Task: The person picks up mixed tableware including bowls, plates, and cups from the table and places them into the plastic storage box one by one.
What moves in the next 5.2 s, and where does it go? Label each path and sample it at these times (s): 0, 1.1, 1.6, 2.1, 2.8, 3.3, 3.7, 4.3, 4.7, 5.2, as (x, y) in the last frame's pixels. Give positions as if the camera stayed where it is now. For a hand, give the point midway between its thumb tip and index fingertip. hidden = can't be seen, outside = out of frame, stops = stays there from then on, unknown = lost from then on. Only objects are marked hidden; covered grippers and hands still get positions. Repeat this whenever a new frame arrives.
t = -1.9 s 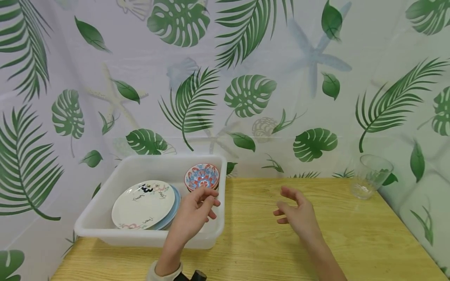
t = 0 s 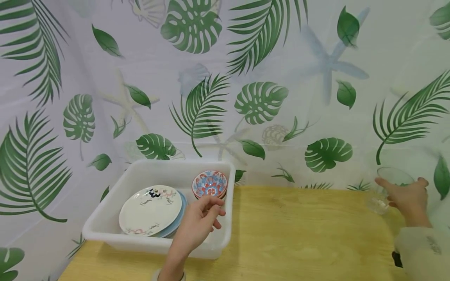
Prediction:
clear glass cup: (388, 189) (387, 186) (376, 187) (363, 187) (329, 196) (295, 215) (277, 224) (271, 228) (268, 230) (267, 230)
left hand: (229, 199) (228, 197) (229, 198) (229, 197) (239, 198) (254, 208) (262, 212) (268, 217) stops
right hand: (393, 172) (391, 174) (381, 176) (368, 175) (338, 182) (306, 198) (285, 209) (280, 215) (276, 217) (276, 217)

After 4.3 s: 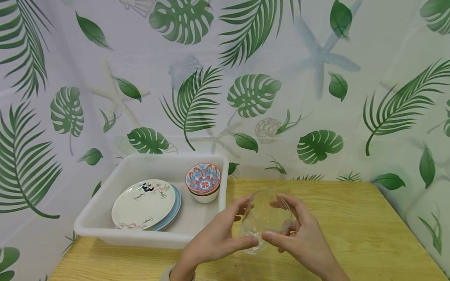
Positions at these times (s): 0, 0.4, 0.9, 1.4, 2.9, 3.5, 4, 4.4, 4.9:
clear glass cup: (264, 221) (260, 223) (260, 222) (258, 221) (199, 186) (194, 191) (205, 203) stops
left hand: (261, 209) (261, 210) (260, 211) (258, 211) (203, 181) (198, 184) (211, 187) (210, 189) (211, 191)
right hand: (273, 207) (269, 209) (269, 209) (268, 207) (239, 207) (227, 207) stops

